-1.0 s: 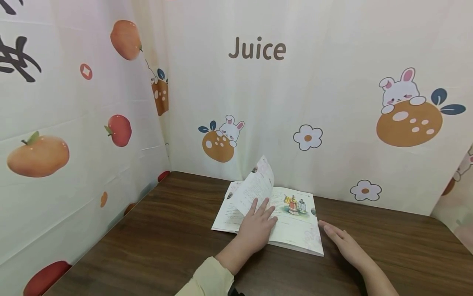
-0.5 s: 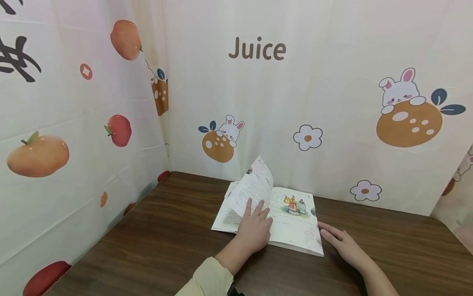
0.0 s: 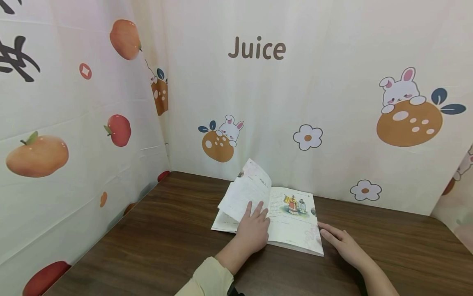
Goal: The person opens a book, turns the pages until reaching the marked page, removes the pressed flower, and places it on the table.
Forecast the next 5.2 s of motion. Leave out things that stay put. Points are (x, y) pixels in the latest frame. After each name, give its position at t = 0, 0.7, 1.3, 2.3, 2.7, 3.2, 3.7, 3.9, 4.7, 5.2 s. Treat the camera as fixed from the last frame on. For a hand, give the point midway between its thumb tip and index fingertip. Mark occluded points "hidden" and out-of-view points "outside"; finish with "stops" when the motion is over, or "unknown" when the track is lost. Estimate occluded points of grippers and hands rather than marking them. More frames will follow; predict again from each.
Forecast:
left hand: (267, 227) (264, 227) (265, 226) (279, 233) (280, 235) (281, 234) (279, 229) (278, 228) (267, 211) (237, 200)

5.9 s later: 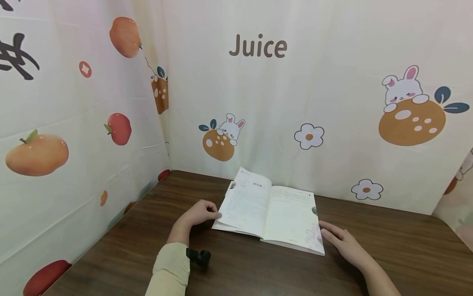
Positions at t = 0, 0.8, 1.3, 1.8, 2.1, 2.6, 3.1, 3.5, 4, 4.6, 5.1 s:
left hand: (218, 218) (226, 211) (265, 219) (276, 232) (278, 234) (280, 236) (279, 236) (285, 234) (284, 227) (270, 204) (254, 193)

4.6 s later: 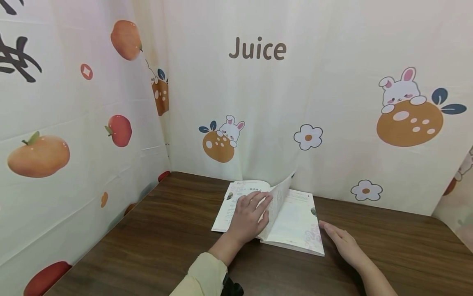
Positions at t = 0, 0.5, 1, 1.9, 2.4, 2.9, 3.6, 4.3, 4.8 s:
left hand: (270, 205) (254, 194) (236, 192) (225, 201) (221, 214) unknown
right hand: (324, 226) (324, 227) (319, 229) (259, 241) (258, 241) (256, 241) (303, 234) (320, 243) (319, 242)

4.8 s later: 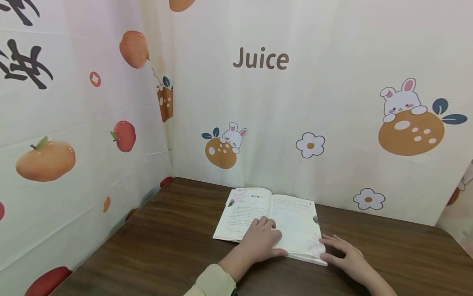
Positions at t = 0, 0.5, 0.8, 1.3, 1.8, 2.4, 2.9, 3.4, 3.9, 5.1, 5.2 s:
left hand: (284, 249) (286, 249) (286, 242) (277, 225) (257, 205) (231, 212) (225, 227) (231, 227) (267, 233) (282, 248) (282, 247)
right hand: (322, 250) (325, 243) (328, 239) (326, 243) (325, 243) (325, 244) (322, 248) stops

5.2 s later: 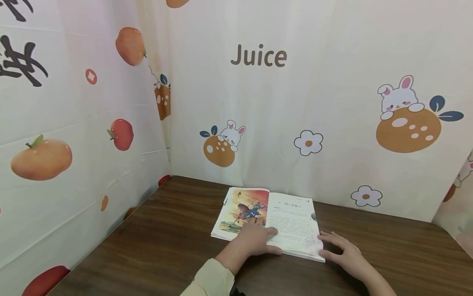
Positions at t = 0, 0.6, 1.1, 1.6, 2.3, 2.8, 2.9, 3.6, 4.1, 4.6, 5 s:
left hand: (281, 245) (281, 243) (282, 237) (277, 218) (240, 207) (227, 223) (224, 225) (222, 228) (269, 225) (267, 230) (269, 234)
right hand: (320, 246) (321, 241) (327, 235) (326, 236) (326, 236) (325, 237) (326, 237) (326, 238) (325, 238) (325, 238) (323, 242)

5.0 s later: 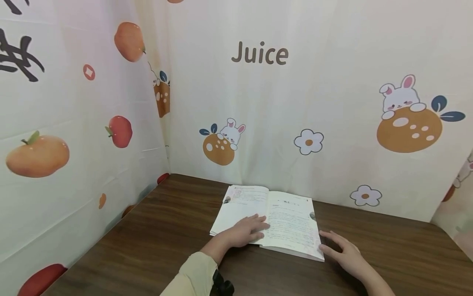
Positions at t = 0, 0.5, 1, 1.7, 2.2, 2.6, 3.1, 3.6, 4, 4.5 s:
left hand: (268, 233) (279, 246) (278, 245) (296, 261) (289, 247) (284, 243) (277, 228) (250, 204) (222, 222) (217, 231)
right hand: (322, 242) (320, 248) (318, 246) (318, 243) (316, 244) (321, 235) (326, 232) (326, 231) (323, 233) (319, 239)

